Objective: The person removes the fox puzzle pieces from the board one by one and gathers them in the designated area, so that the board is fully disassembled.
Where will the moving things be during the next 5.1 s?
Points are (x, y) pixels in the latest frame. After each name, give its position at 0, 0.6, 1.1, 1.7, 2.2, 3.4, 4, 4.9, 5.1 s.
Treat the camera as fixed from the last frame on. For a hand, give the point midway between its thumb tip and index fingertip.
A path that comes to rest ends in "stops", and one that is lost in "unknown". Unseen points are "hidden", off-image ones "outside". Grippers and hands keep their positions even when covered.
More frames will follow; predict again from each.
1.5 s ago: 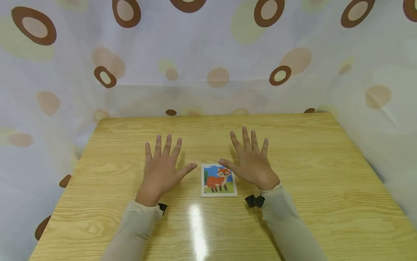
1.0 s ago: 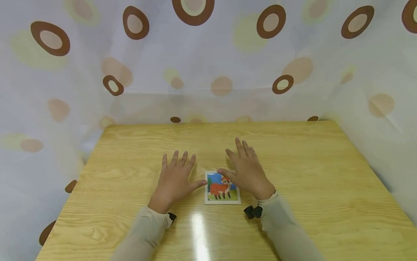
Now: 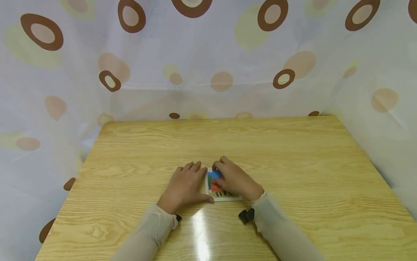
white fox puzzle board: (223, 185) (225, 200) (225, 200) (224, 200) (224, 199) hidden (225, 198) stops
sky and treetop puzzle piece: (212, 175) (213, 190) (213, 189) (211, 190) (211, 189) (217, 186) (242, 171) (249, 169) (249, 168)
left hand: (216, 183) (217, 197) stops
right hand: (217, 175) (218, 187) (218, 186) (217, 186) (216, 186) (222, 181) (244, 166) (252, 164) (252, 165)

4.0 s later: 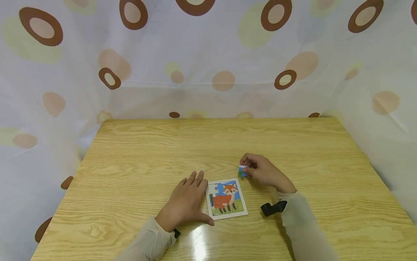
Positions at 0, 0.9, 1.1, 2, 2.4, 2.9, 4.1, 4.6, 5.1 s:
right hand: (245, 167) (253, 165) (253, 165) (249, 164) (239, 169) (227, 179) (224, 186) stops

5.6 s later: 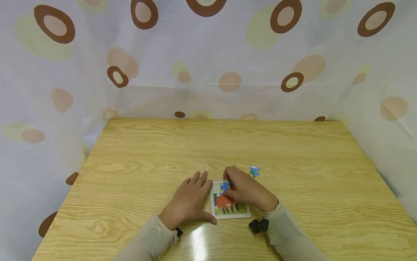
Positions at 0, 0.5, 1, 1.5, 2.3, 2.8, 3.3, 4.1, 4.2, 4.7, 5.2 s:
sky and fox ear puzzle piece: (226, 186) (226, 186) (226, 183) (238, 175) (265, 167) (268, 170) stops
right hand: (228, 186) (225, 186) (226, 183) (238, 175) (264, 167) (267, 170) (266, 170) (263, 167) (261, 167) (249, 171) (244, 174)

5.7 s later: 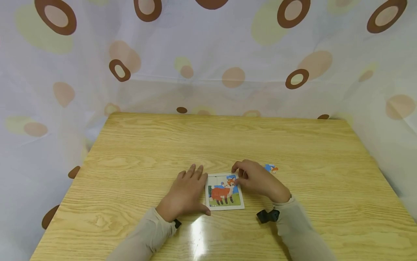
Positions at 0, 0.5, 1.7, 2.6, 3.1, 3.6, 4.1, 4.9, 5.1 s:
fox face puzzle piece: (231, 180) (229, 179) (229, 179) (234, 175) (254, 167) (273, 163) (285, 167) stops
left hand: (214, 190) (216, 190) (223, 194) stops
right hand: (237, 176) (233, 177) (233, 176) (236, 172) (256, 164) (275, 159) (286, 162) stops

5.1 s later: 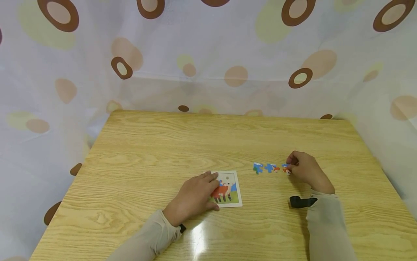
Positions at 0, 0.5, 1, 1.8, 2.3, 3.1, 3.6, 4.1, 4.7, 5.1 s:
tree and fox tail puzzle piece: hidden hidden (213, 187) (212, 187) (212, 187) (217, 184) (230, 177) (251, 169) (260, 176) (259, 178)
left hand: (223, 195) (224, 193) (222, 187) (215, 186) stops
right hand: (289, 165) (276, 160) (247, 168) (217, 182) (218, 184) (222, 181) (236, 174) (255, 167) (264, 173) (263, 173)

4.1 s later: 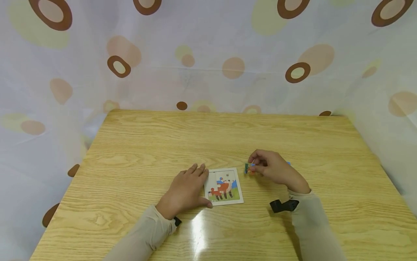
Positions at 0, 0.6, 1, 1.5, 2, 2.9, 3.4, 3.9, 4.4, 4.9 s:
tree and fox tail puzzle piece: (250, 168) (259, 175) stops
right hand: (254, 165) (262, 172) (262, 171) (261, 173) (261, 173) (237, 173) (225, 179) stops

